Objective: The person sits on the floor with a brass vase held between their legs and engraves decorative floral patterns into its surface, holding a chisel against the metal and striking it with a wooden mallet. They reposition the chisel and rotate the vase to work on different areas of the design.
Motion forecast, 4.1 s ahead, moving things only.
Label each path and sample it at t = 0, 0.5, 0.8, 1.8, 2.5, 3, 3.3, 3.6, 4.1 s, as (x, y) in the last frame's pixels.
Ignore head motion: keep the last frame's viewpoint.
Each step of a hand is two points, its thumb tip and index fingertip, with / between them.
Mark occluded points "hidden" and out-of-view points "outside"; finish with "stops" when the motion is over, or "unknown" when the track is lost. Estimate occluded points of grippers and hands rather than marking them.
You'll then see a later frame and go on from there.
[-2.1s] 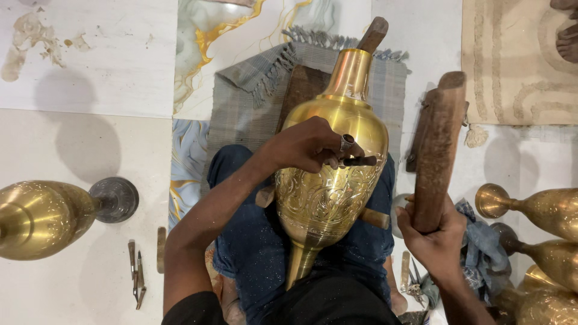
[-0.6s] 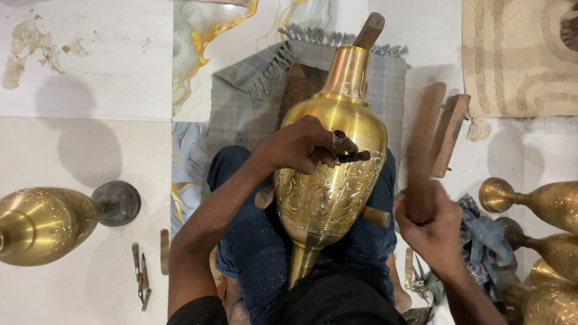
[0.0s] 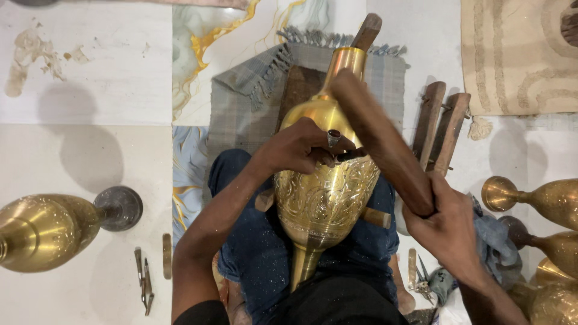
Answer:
wooden mallet stick: (383, 143) (402, 128) (404, 127) (355, 131) (394, 134) (368, 114) (363, 111) (352, 121) (371, 111)
dark metal chisel: (350, 155) (349, 152) (345, 150) (328, 144) (340, 144) (342, 142) (343, 141) (336, 144) (341, 139)
left hand: (318, 162)/(344, 148) (313, 167)/(349, 143) (312, 161)/(346, 142) (311, 155)/(335, 135) (309, 148)/(341, 136) (311, 154)/(345, 132) (313, 150)/(345, 132) (313, 153)/(339, 133) (310, 144)/(339, 133)
right hand: (405, 206)/(415, 188) (401, 195)/(408, 177) (400, 193)/(406, 174) (393, 194)/(403, 181) (385, 206)/(399, 187) (387, 184)/(400, 165) (394, 180)/(404, 159) (391, 182)/(402, 167) (396, 182)/(404, 164)

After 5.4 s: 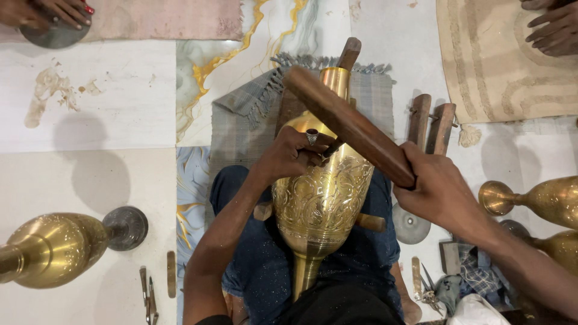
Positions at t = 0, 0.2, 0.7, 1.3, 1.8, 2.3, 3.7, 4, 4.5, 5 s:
wooden mallet stick: (350, 127) (345, 130) (359, 104) (347, 121) (356, 100) (340, 125) (361, 109) (360, 125) (368, 143) (396, 196)
left hand: (311, 154)/(336, 137) (316, 160)/(336, 141) (308, 154)/(335, 137) (310, 152)/(335, 138) (313, 156)/(336, 138) (310, 153)/(337, 138) (319, 156)/(342, 136) (319, 160)/(340, 143) (328, 156)/(339, 150) (329, 162)/(339, 137)
right hand: (392, 190)/(395, 168) (392, 189)/(396, 169) (384, 177)/(394, 158) (390, 181)/(398, 163) (392, 178)/(399, 163) (392, 176)/(399, 158) (394, 183)/(400, 165) (394, 185)/(404, 166) (402, 201)/(414, 185) (369, 251)/(377, 242)

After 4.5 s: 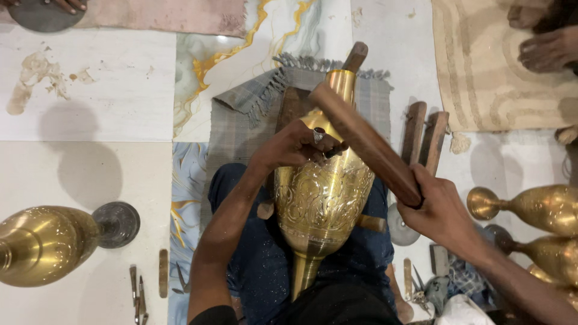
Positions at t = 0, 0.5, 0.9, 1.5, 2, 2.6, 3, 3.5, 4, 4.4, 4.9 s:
wooden mallet stick: (367, 145) (390, 199) (384, 198) (385, 197) (413, 220) (399, 208) (454, 231) (439, 226) (480, 243) (433, 224) (392, 203)
dark metal chisel: (336, 150) (338, 145) (343, 160) (352, 173) (361, 195) (365, 199) (367, 200) (366, 198) (366, 197) (368, 199) (361, 197)
left hand: (328, 157)/(339, 151) (328, 163)/(339, 139) (317, 161)/(345, 153) (325, 173)/(344, 166) (334, 182)/(339, 183) (337, 183)/(350, 185) (339, 183)/(341, 182) (339, 181)/(339, 177) (339, 182)/(350, 183) (340, 187)/(343, 177) (339, 185)/(345, 181)
right hand: (398, 203)/(410, 188) (363, 252)/(370, 243) (363, 250)/(371, 243) (372, 248)/(383, 240) (382, 240)/(391, 241) (382, 241)/(394, 240) (380, 238)/(391, 235) (378, 234)/(387, 234) (386, 234)/(394, 233) (380, 235)/(391, 236) (377, 235)/(389, 232)

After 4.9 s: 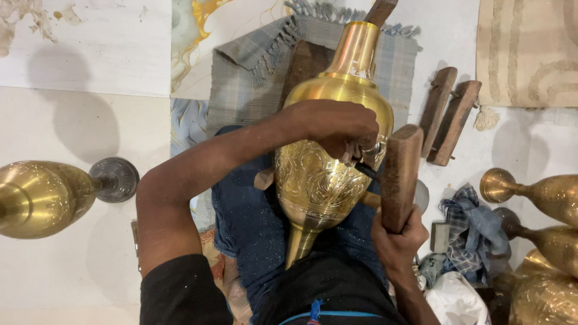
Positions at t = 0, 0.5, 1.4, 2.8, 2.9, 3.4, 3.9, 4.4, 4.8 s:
wooden mallet stick: (400, 179) (477, 239) (384, 142) (345, 67) (331, 81) (339, 59) (339, 53) (325, 83) (332, 64)
dark metal chisel: (368, 171) (370, 175) (334, 116) (319, 109) (317, 111) (315, 108) (315, 106) (312, 109) (313, 101)
left hand: (346, 156)/(354, 153) (341, 155)/(341, 147) (307, 125)/(336, 107) (297, 120)/(321, 109) (295, 118)/(319, 110) (296, 118)/(317, 109) (298, 116)/(318, 107) (300, 113)/(318, 105) (300, 111)/(320, 97)
right hand: (380, 209)/(392, 208) (382, 209)/(390, 209) (363, 204)/(377, 192) (392, 151)/(395, 133) (386, 148)/(389, 130) (383, 143)/(390, 126) (379, 143)/(383, 128) (381, 143)/(384, 126) (376, 140)/(385, 121)

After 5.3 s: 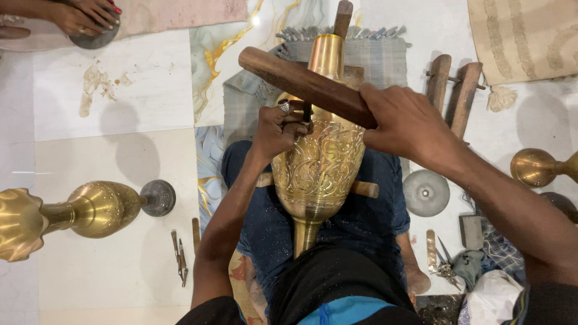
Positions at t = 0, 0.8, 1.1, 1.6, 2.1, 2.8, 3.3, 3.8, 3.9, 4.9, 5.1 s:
wooden mallet stick: (309, 87) (304, 87) (299, 73) (295, 52) (300, 85) (417, 84) (412, 180) (401, 164) (396, 160) (377, 138) (395, 133)
dark metal chisel: (307, 112) (306, 111) (305, 107) (303, 106) (305, 110) (276, 98) (342, 122) (345, 141) (347, 140) (346, 146) (347, 145)
left hand: (300, 119)/(313, 113) (300, 117)/(314, 108) (300, 117)/(313, 106) (298, 117)/(311, 104) (301, 116)/(313, 101) (292, 114)/(288, 95) (318, 134)/(337, 118) (322, 142)/(345, 132) (320, 145)/(346, 133) (313, 147)/(345, 138) (315, 146)/(347, 137)
right hand: (371, 130)/(371, 110) (364, 127)/(364, 107) (359, 124)/(360, 106) (362, 124)/(361, 102) (361, 125)/(363, 105) (375, 153)/(384, 141) (383, 229)/(394, 218) (382, 217)/(395, 200) (383, 213)/(397, 198) (382, 190)/(392, 177) (379, 190)/(391, 181)

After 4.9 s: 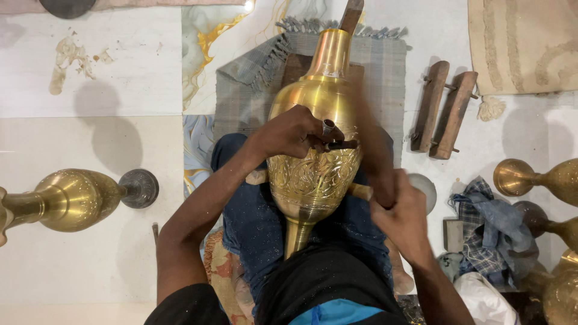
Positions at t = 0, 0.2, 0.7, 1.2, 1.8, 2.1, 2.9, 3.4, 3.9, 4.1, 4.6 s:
wooden mallet stick: (372, 140) (391, 136) (373, 144) (376, 150) (374, 146) (389, 141) (377, 138) (381, 134) (368, 141) (367, 137) (376, 138)
dark metal chisel: (341, 145) (342, 145) (344, 133) (344, 144) (344, 143) (345, 143) (344, 141) stops
left hand: (308, 144)/(341, 138) (309, 144)/(343, 137) (316, 135)/(342, 125) (312, 148)/(347, 135) (313, 147)/(332, 138) (313, 145)/(332, 139) (310, 143)/(337, 134) (307, 148)/(329, 136) (311, 143)/(343, 135) (311, 148)/(342, 131) (309, 145)/(339, 133)
right hand: (373, 191)/(385, 180) (371, 192)/(384, 184) (361, 200)/(373, 185) (362, 204)/(374, 191) (374, 207)/(385, 190) (374, 199)/(385, 186) (375, 197)/(385, 182) (369, 194)/(384, 183) (377, 200)/(390, 181) (374, 193)/(387, 178) (371, 198)/(382, 185)

